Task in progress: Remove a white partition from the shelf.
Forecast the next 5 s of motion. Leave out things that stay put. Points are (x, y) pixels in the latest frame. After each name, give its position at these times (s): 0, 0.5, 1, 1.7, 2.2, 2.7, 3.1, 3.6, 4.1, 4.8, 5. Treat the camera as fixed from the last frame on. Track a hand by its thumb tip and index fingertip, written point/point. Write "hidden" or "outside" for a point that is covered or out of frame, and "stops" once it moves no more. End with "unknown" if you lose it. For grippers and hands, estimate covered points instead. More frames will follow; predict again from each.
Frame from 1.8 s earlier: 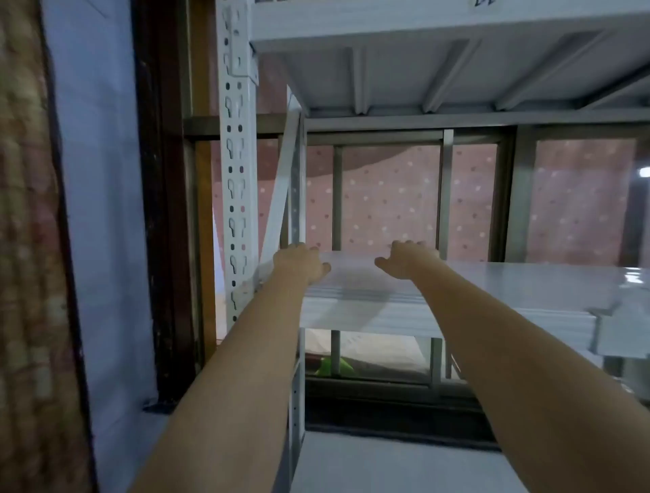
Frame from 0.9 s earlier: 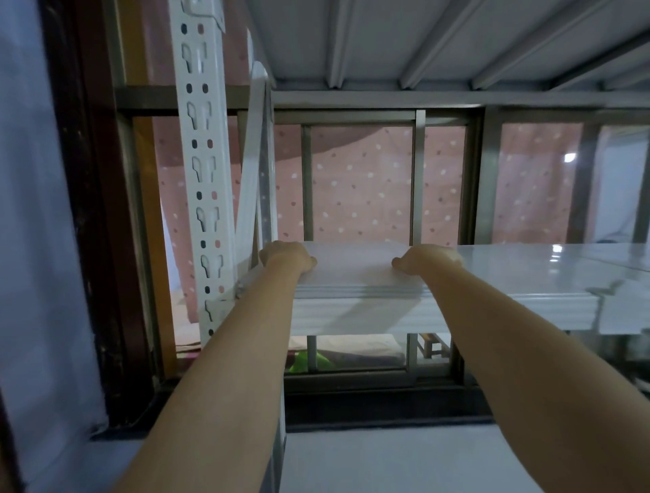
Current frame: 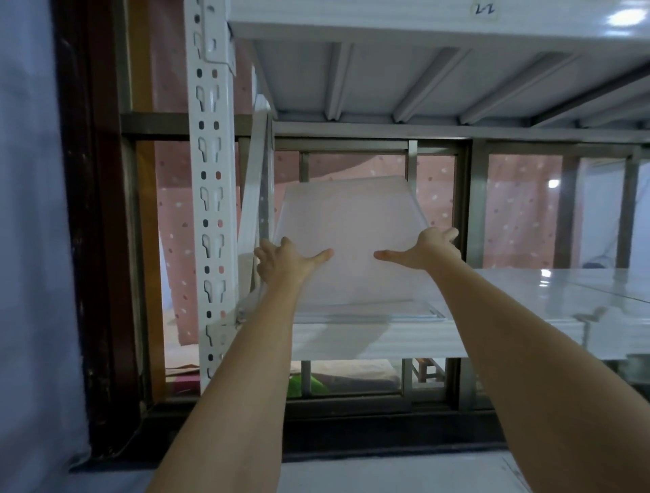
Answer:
translucent white partition panel: (352, 244) (373, 252) (427, 260) outside hidden hidden hidden hidden outside outside outside
left hand: (332, 248)/(285, 245) (349, 257)/(291, 238) (387, 261)/(320, 230) outside/(637, 287) outside outside outside outside outside outside outside
right hand: (373, 255)/(434, 237) (395, 275)/(466, 246) (456, 297)/(582, 265) unknown

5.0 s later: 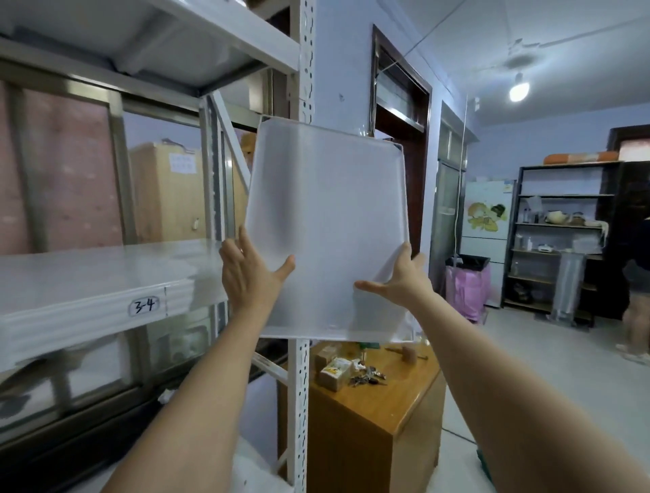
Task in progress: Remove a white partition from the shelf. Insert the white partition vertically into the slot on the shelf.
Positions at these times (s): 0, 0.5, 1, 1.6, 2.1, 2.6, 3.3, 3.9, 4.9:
translucent white partition panel: (327, 232) (282, 201) (206, 192) (196, 193) (216, 177) (222, 179) (250, 171) (250, 160) (242, 171)
left hand: (293, 257)/(240, 228) (247, 236)/(183, 205) (156, 230)/(66, 193) (77, 133)/(101, 143) (259, 143)/(181, 76) (195, 119)/(129, 81) (259, 83)/(229, 52) (269, 88)/(250, 69) (260, 101)/(244, 93)
right hand: (354, 283)/(408, 239) (315, 251)/(350, 211) (257, 241)/(288, 206) (243, 215)/(263, 217) (246, 210)/(269, 221) (275, 214)/(248, 179) (247, 226)/(247, 166) (247, 203)/(248, 150) (241, 202)/(241, 158)

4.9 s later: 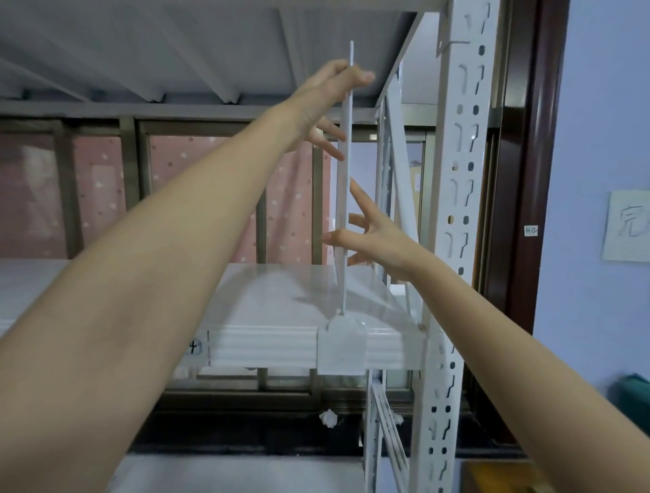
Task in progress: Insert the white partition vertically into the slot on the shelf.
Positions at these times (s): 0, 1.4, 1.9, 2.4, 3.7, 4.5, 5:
left hand: (368, 77)/(360, 75) (377, 101)/(364, 80) unknown
right hand: (324, 234)/(344, 170) (324, 256)/(347, 179) (327, 255)/(349, 176) (327, 259)/(344, 177) (325, 278)/(343, 199) (331, 365)/(341, 273) (356, 377)/(361, 320)

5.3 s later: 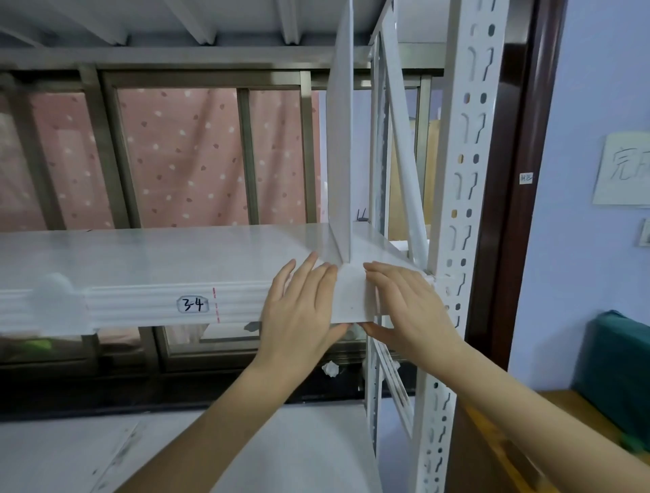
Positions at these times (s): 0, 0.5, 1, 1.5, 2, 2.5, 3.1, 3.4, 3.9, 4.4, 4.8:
translucent white partition panel: (341, 140) (341, 140) (338, 151) (319, 158) (281, 159) (247, 163) (225, 161) (222, 151) stops
white plastic slot clip: (351, 294) (351, 294) (346, 295) (324, 296) (281, 297) (241, 298) (217, 299) stops
left hand: (343, 321)/(323, 272) (333, 307)/(322, 272) (334, 299)/(320, 269) (313, 296)/(297, 269) (271, 292)/(257, 272) (235, 297)/(219, 273) (210, 299)/(197, 275) (207, 319)/(207, 280) (210, 328)/(199, 274) (164, 335)/(154, 286) outside
right hand: (363, 320)/(367, 268) (357, 312)/(365, 267) (350, 306)/(362, 267) (326, 306)/(340, 266) (292, 306)/(305, 271) (253, 307)/(259, 268) (226, 307)/(244, 273) (223, 314)/(232, 270) (232, 348)/(242, 282) (185, 330)/(221, 276) outside/(83, 336)

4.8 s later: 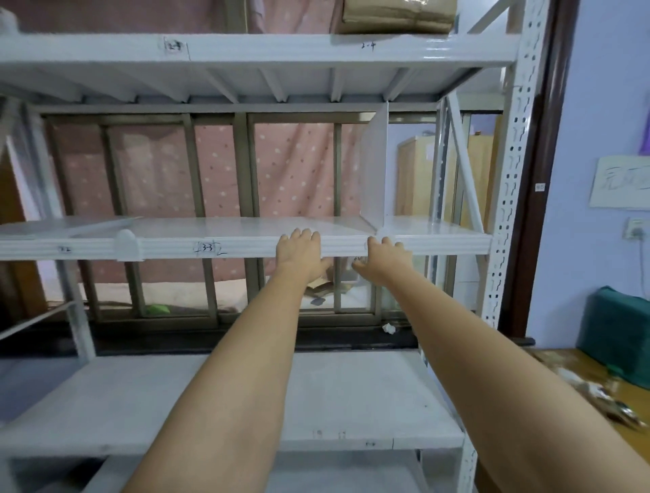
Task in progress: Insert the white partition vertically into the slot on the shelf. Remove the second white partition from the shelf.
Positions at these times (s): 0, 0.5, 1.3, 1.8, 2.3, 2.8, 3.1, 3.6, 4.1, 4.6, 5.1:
left hand: (331, 253)/(314, 236) (310, 247)/(298, 213) (275, 258)/(255, 221) outside outside outside outside outside outside outside outside/(1, 219)
right hand: (354, 260)/(371, 242) (333, 252)/(358, 220) (288, 254)/(309, 211) (32, 318)/(69, 260) outside outside outside outside outside (12, 218)/(42, 210) (59, 218)/(85, 213)

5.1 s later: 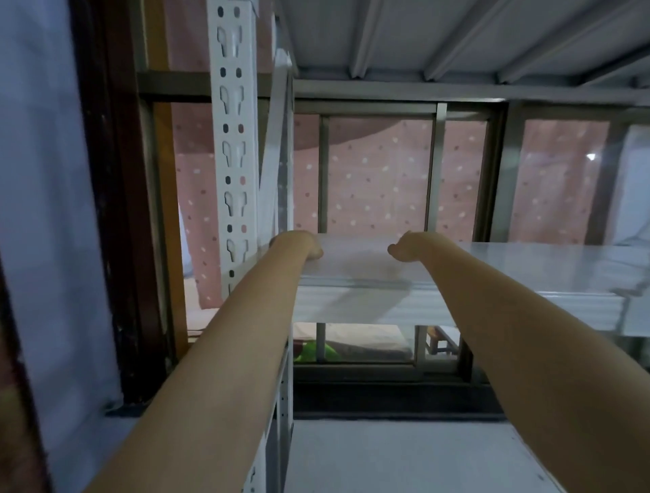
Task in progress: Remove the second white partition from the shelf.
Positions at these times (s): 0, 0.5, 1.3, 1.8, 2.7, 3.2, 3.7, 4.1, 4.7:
translucent white partition panel: (357, 259) (356, 262) (359, 260) (369, 233) (398, 213) (436, 254) outside hidden hidden
left hand: (315, 253)/(297, 242) (314, 249)/(293, 245) (314, 255)/(291, 250) (331, 207)/(297, 212) (346, 191)/(296, 185) (364, 230)/(291, 203) outside/(498, 183) unknown
right hand: (393, 245)/(411, 236) (397, 253)/(412, 253) (402, 247)/(415, 250) (397, 220)/(437, 219) (433, 203)/(496, 194) (492, 278)/(584, 231) outside unknown

